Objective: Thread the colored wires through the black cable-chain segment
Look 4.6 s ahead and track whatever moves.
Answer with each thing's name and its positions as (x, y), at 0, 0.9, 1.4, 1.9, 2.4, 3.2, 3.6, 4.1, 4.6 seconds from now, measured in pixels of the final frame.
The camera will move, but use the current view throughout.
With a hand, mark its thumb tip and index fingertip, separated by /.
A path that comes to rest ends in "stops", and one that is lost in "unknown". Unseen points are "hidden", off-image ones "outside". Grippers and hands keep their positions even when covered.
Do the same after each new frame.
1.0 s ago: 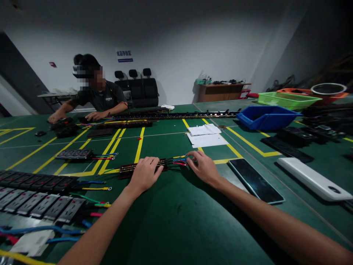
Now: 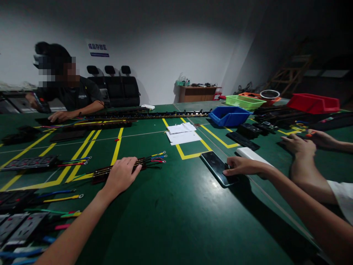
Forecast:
right hand: (223, 173)/(231, 169) (171, 154)/(169, 153) (167, 157)/(166, 155) (168, 155)/(166, 151) (166, 156)/(166, 158) (169, 155)/(168, 154) (167, 156)/(168, 158) (164, 158)/(165, 156) (165, 158)/(167, 155)

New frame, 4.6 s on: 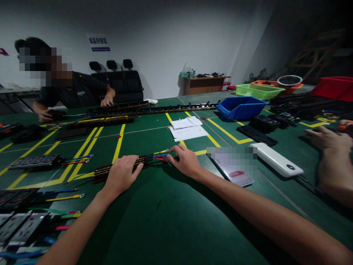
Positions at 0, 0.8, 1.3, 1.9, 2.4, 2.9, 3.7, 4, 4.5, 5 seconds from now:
right hand: (168, 156)/(170, 152) (167, 156)/(167, 155) (167, 157)/(172, 162) (166, 159)/(166, 154) (167, 157)/(170, 159) (166, 158)/(166, 154) (166, 159)/(168, 148) (166, 160)/(167, 151) (167, 157)/(169, 157) (165, 159)/(168, 147)

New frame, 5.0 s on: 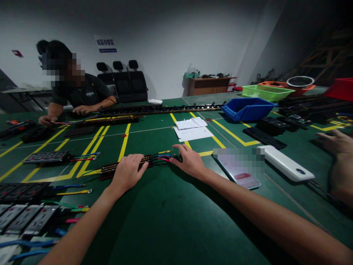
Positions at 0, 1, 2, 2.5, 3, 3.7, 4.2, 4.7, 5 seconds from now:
bundle of colored wires with ring terminals: (164, 156) (164, 156) (173, 160) (174, 162) stops
left hand: (147, 163)/(145, 159) (147, 162)/(145, 158) (155, 168)/(152, 166) (161, 170)/(155, 163) stops
right hand: (171, 159)/(173, 147) (172, 157)/(177, 162) (182, 155)/(183, 160) (183, 155)/(184, 156) (190, 156)/(186, 152) (191, 160)/(186, 161) (185, 157)/(186, 159) (186, 158)/(188, 161) (186, 160)/(187, 166)

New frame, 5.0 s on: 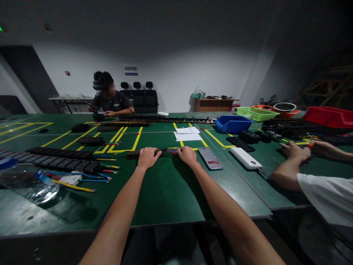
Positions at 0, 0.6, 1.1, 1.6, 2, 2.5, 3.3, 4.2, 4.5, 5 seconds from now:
right hand: (178, 149)/(179, 155) (180, 145)/(178, 148) (181, 149)/(180, 152) (181, 145)/(177, 147) (179, 153)/(178, 154) (180, 144)/(177, 147) (180, 145)/(178, 147) (180, 146)/(178, 148) (181, 146)/(178, 147) (180, 150)/(179, 152)

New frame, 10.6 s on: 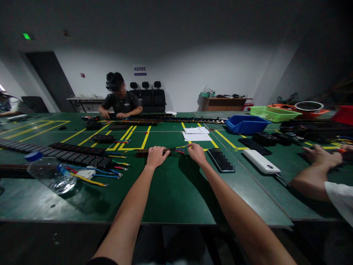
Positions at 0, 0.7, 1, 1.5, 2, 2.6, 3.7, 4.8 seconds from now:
right hand: (189, 148)/(187, 147) (184, 149)/(189, 156) (181, 150)/(186, 158) (182, 150)/(185, 155) (186, 147)/(187, 151) (187, 147)/(189, 151) (188, 144)/(187, 149) (189, 143)/(187, 149)

